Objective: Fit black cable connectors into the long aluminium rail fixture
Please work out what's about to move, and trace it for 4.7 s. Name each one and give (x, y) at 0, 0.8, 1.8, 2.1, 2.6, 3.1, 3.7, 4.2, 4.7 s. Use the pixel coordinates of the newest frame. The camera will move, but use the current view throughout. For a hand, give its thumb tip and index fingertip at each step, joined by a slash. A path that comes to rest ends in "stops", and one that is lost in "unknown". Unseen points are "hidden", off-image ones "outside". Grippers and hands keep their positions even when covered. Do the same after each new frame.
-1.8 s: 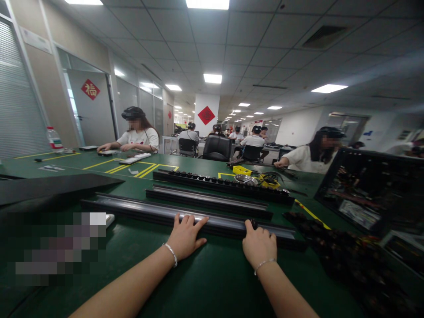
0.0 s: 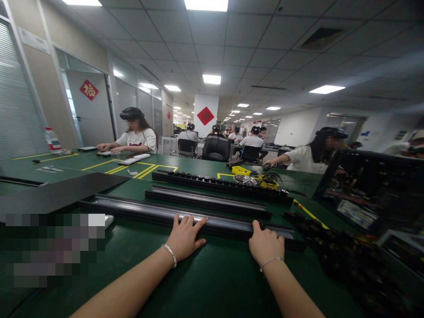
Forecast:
black cable connector: (261, 225) (265, 226) (267, 226) (268, 226) (269, 227) (269, 229) (271, 230) stops
right hand: (256, 235)/(255, 228) (262, 235)/(259, 226) (263, 235)/(262, 230) (263, 235)/(263, 229) (264, 235)/(263, 229) (265, 243)/(261, 225) (265, 245)/(265, 225) (267, 244)/(267, 225) (269, 243)/(268, 225)

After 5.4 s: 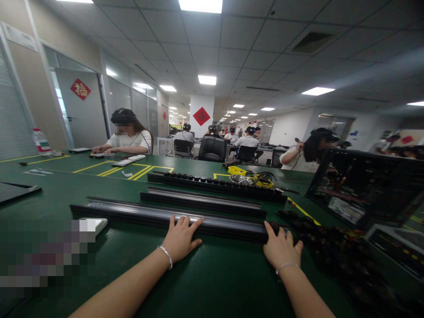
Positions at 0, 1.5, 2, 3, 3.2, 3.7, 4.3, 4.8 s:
black cable connector: (274, 228) (281, 229) (283, 230) (287, 231) (288, 231) (289, 231) (292, 230) (296, 231)
right hand: (271, 241)/(268, 222) (276, 241)/(274, 224) (277, 239)/(276, 225) (281, 240)/(280, 225) (282, 240)/(281, 225) (281, 241)/(282, 224) (286, 240)/(284, 224) (285, 240)/(286, 225)

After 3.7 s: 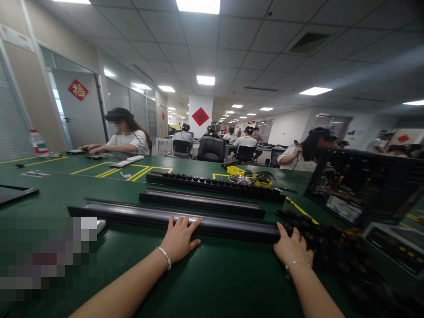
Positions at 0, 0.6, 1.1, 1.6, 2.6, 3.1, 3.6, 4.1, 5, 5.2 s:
black cable connector: (288, 230) (290, 229) (294, 230) (295, 230) (304, 230) (313, 230) (317, 231) hidden hidden hidden
right hand: (280, 240)/(281, 224) (284, 239)/(283, 223) (283, 239)/(285, 224) (284, 239)/(286, 224) (292, 239)/(294, 224) (299, 234)/(315, 217) (309, 230)/(314, 221) (259, 205)/(260, 195) (220, 191)/(221, 182) (219, 191)/(220, 183)

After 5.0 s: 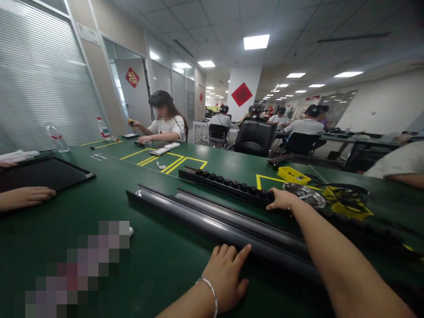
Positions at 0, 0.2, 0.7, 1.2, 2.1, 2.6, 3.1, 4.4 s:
long empty aluminium rail: (215, 230) (215, 230) (218, 226) (221, 221) (214, 218) stops
aluminium rail filled with connectors: (264, 198) (262, 197) (267, 196) (270, 205) (222, 265) (219, 269) (219, 282) (218, 284)
left hand: (248, 282)/(250, 244) (250, 283)/(250, 243) (245, 269)/(246, 240) (243, 264)/(243, 234) (214, 306)/(225, 288) (210, 290)/(220, 270) (212, 290)/(220, 270) (221, 297)/(227, 276)
right hand: (268, 207)/(269, 192) (267, 206)/(268, 193) (272, 205)/(274, 192) (267, 215)/(272, 196) (232, 283)/(237, 249) (227, 289)/(233, 252) outside outside

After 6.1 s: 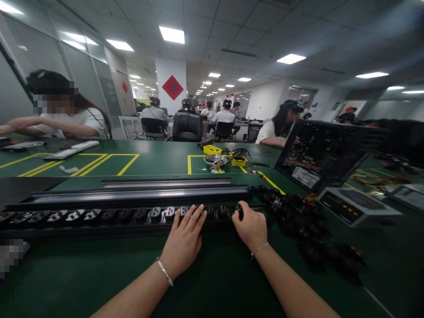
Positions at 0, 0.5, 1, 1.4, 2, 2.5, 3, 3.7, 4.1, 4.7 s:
black cable connector: (238, 212) (244, 212) (248, 211) (252, 209) (262, 208) (269, 208) (272, 207) (278, 206) (275, 207) (268, 198)
right hand: (238, 212)/(239, 205) (243, 211)/(242, 203) (245, 210)/(246, 205) (247, 209)/(251, 203) (257, 208)/(259, 204) (264, 208)/(267, 203) (266, 207)/(267, 203) (272, 206)/(272, 203) (269, 207)/(271, 204) (265, 201)/(267, 194)

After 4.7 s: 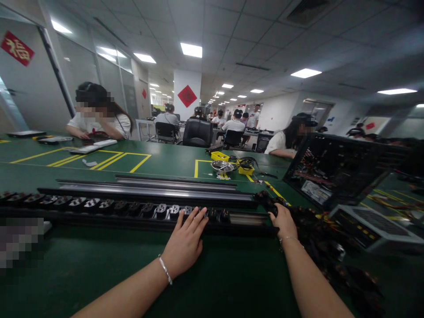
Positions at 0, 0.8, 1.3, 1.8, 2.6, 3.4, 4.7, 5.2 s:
black cable connector: (225, 216) (230, 218) (227, 218) (231, 217) (234, 217) (236, 217) stops
left hand: (199, 237)/(210, 219) (202, 245)/(214, 224) stops
right hand: (270, 212)/(272, 204) (228, 219)/(229, 208) (223, 216)/(226, 210) (228, 216)/(229, 211) (230, 216)/(232, 212) (232, 215)/(235, 211) stops

